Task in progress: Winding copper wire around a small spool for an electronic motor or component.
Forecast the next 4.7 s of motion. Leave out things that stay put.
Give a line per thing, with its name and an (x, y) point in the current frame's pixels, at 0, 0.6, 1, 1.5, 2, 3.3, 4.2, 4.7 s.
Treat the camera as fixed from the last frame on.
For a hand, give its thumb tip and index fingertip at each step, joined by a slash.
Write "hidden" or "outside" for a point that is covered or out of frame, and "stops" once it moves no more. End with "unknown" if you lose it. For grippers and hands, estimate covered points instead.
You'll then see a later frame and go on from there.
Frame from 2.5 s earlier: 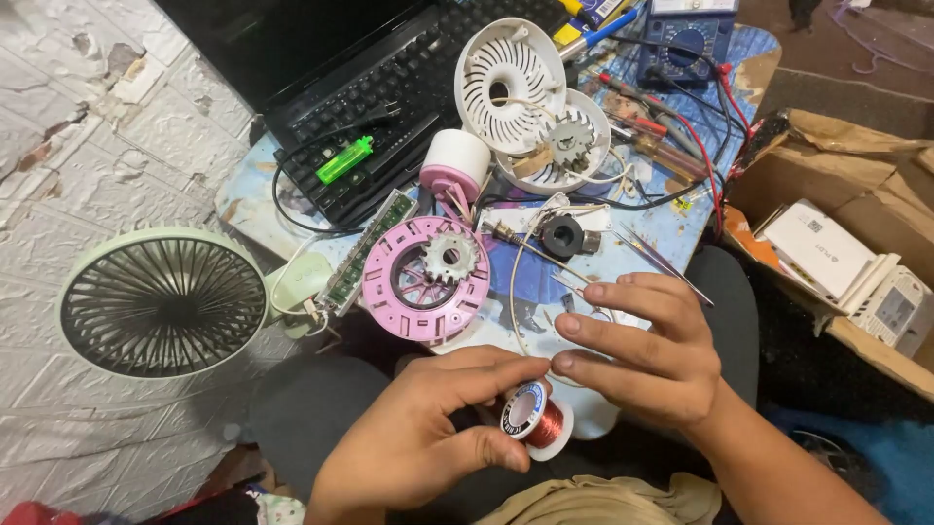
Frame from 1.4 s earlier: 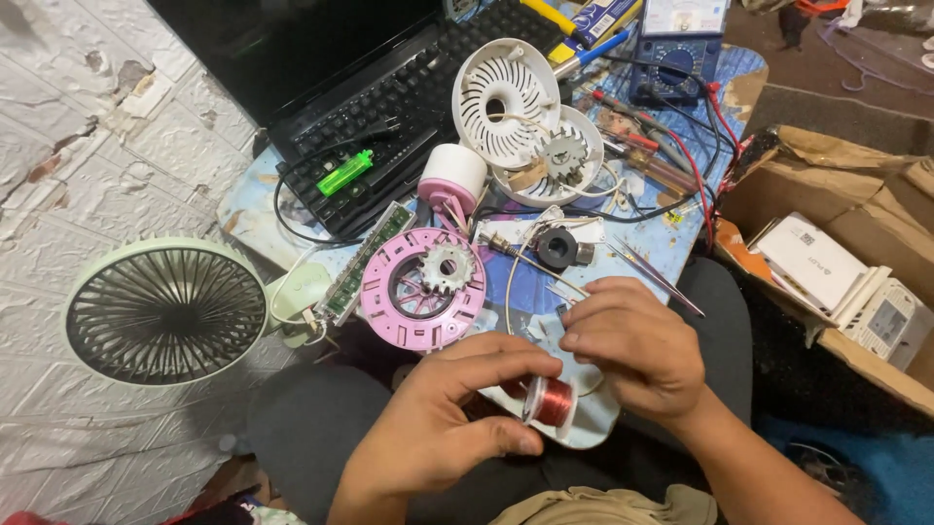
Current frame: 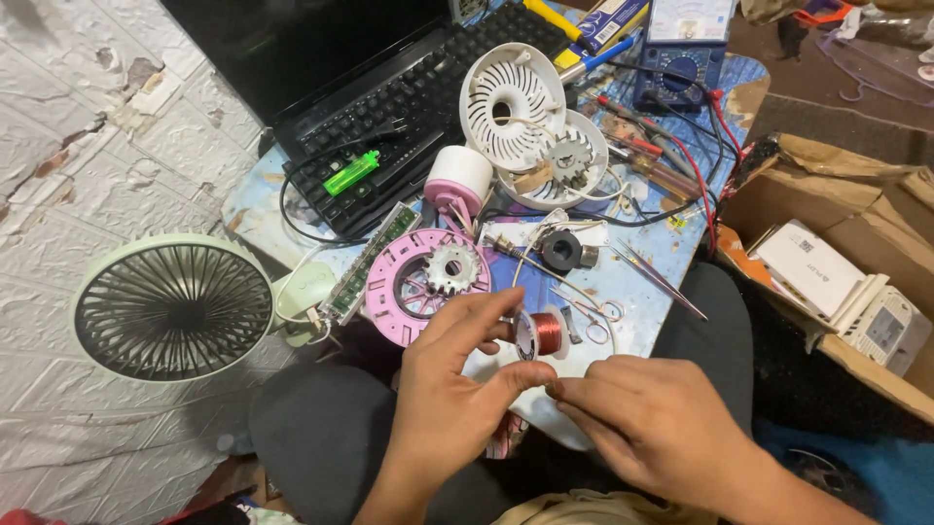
small white spool of copper wire: (543, 334) (567, 368) (552, 345) (561, 353) (574, 365) (584, 360) (571, 374) (561, 339)
left hand: (549, 365)/(525, 294) (565, 405)/(556, 332) (557, 374)/(542, 314) (562, 387)/(546, 320) (575, 398)/(564, 336) (583, 399)/(572, 328) (577, 408)/(567, 338) (565, 370)/(550, 308)
right hand: (572, 409)/(556, 393) (564, 366)/(555, 376) (595, 384)/(573, 359) (565, 381)/(544, 364) (585, 313)/(569, 310) (587, 332)/(561, 328) (608, 376)/(589, 372) (595, 377)/(579, 374)

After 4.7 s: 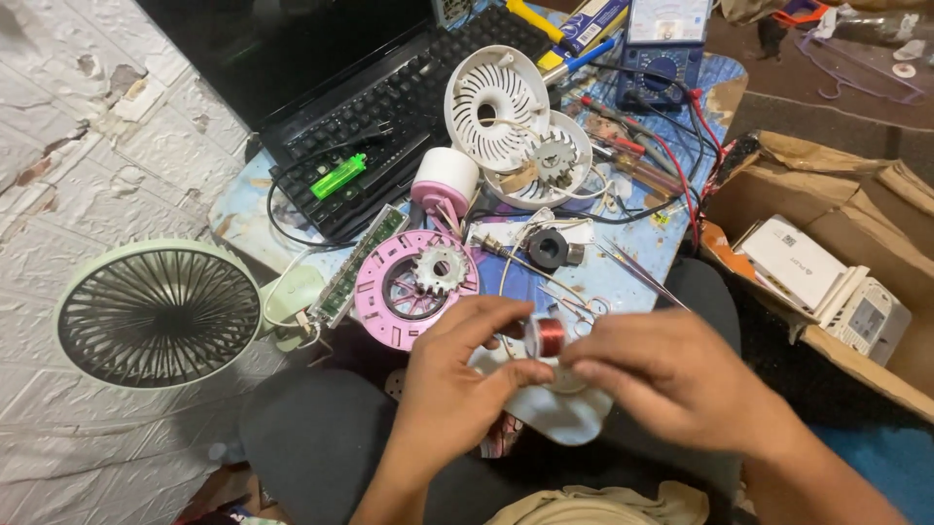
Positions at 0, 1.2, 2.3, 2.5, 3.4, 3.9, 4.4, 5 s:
small white spool of copper wire: (546, 337) (533, 314) (530, 284) (556, 327) (525, 281) (541, 279) (541, 286) (565, 301)
left hand: (550, 368)/(534, 307) (533, 342)/(520, 288) (534, 315)/(516, 261) (557, 356)/(551, 293) (529, 310)/(509, 256) (544, 308)/(521, 250) (541, 315)/(517, 257) (563, 338)/(547, 266)
right hand: (578, 373)/(563, 371) (564, 387)/(549, 385) (546, 358)/(535, 355) (573, 311)/(555, 312) (547, 367)/(540, 368) (556, 340)/(538, 335) (554, 332)/(546, 328) (578, 303)/(571, 313)

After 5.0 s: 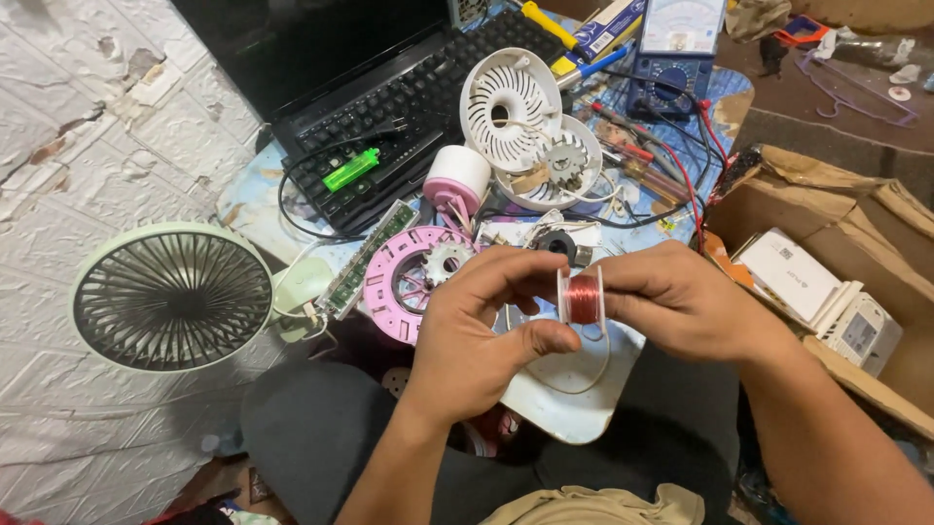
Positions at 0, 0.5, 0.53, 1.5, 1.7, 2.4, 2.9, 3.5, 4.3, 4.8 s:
small white spool of copper wire: (581, 299) (578, 329) (578, 332) (553, 368) (553, 365) (547, 364) (542, 359) (528, 342) (490, 371) (492, 357)
left hand: (579, 335)/(564, 264) (571, 345)/(582, 287) (570, 348)/(584, 292) (543, 367)/(559, 344) (545, 365)/(560, 342) (537, 365)/(550, 342) (531, 363)/(544, 338) (520, 351)/(532, 325) (490, 383)/(503, 312) (491, 370)/(494, 335)
right hand: (592, 302)/(582, 313) (601, 286)/(587, 307) (601, 287)/(590, 308) (845, 240)/(806, 246) (781, 276)/(760, 282) (703, 355)/(717, 353) (690, 353)/(699, 341) (685, 336)/(679, 324) (723, 318)/(718, 312) (652, 346)/(646, 338)

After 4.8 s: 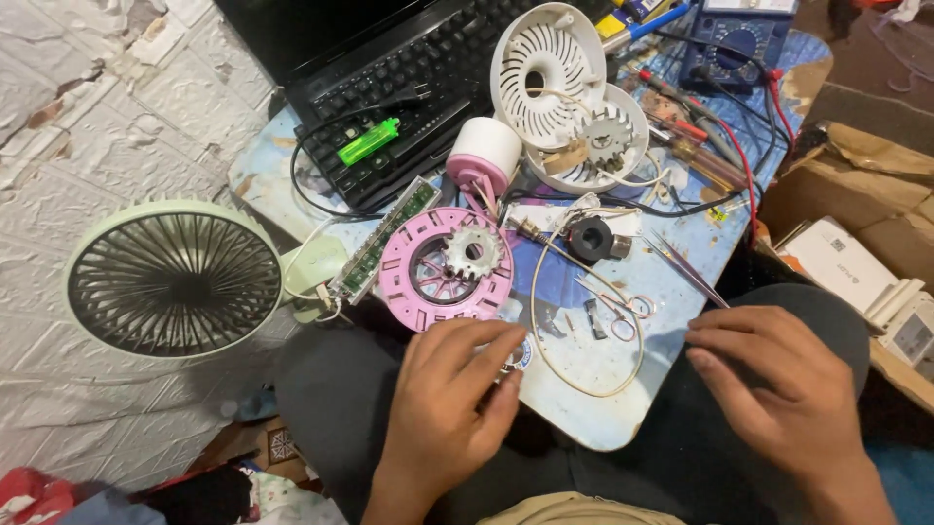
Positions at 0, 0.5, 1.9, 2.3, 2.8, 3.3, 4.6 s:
left hand: (515, 371)/(520, 333) (510, 332)/(514, 319) (488, 323)/(488, 311) (492, 336)/(495, 324) (495, 340)/(500, 327) (463, 97)/(460, 67) outside
right hand: (693, 351)/(687, 342) (644, 334)/(648, 331) (698, 95)/(694, 93) (612, 63)/(598, 35) (606, 57)/(602, 43) (609, 57)/(596, 42) outside

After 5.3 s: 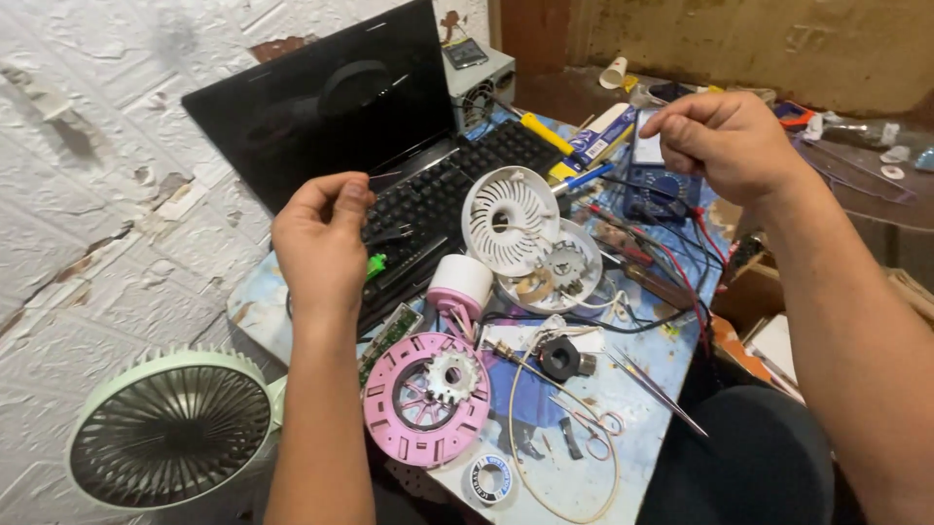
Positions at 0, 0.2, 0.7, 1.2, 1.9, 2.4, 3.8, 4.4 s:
thin strand of copper wire: (504, 153) (527, 181) (534, 217) (543, 258) (530, 257) (548, 192) (531, 303) (538, 296)
left hand: (357, 183)/(365, 180) (354, 208)/(363, 205) (371, 250)/(369, 220) (532, 282)/(548, 252) (423, 254)/(438, 270) (367, 194)/(368, 211) (470, 294)/(478, 309) (451, 307)/(467, 306)
right hand: (663, 119)/(647, 134) (711, 156)/(692, 167) (671, 211)/(655, 208) (551, 260)/(545, 272) (643, 240)/(625, 245) (753, 173)/(735, 184) (589, 292)/(576, 300) (633, 273)/(614, 285)

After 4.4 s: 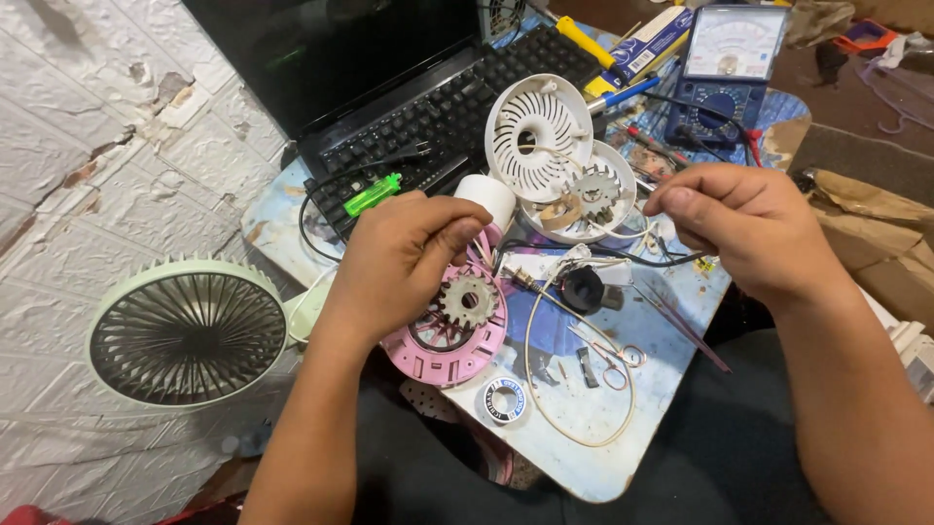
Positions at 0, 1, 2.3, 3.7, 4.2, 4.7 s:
thin strand of copper wire: (566, 217) (537, 266) (542, 249) (567, 209) (606, 201) hidden
left hand: (471, 223)/(488, 225) (512, 255)/(525, 269) (521, 254)/(527, 253) (440, 229)/(448, 228) (473, 238)/(477, 236) (484, 245)/(492, 242)
right hand: (674, 196)/(650, 210) (560, 249)/(552, 238) (562, 247)/(554, 251) (691, 190)/(684, 192) (752, 160)/(746, 161) (687, 232)/(692, 199)

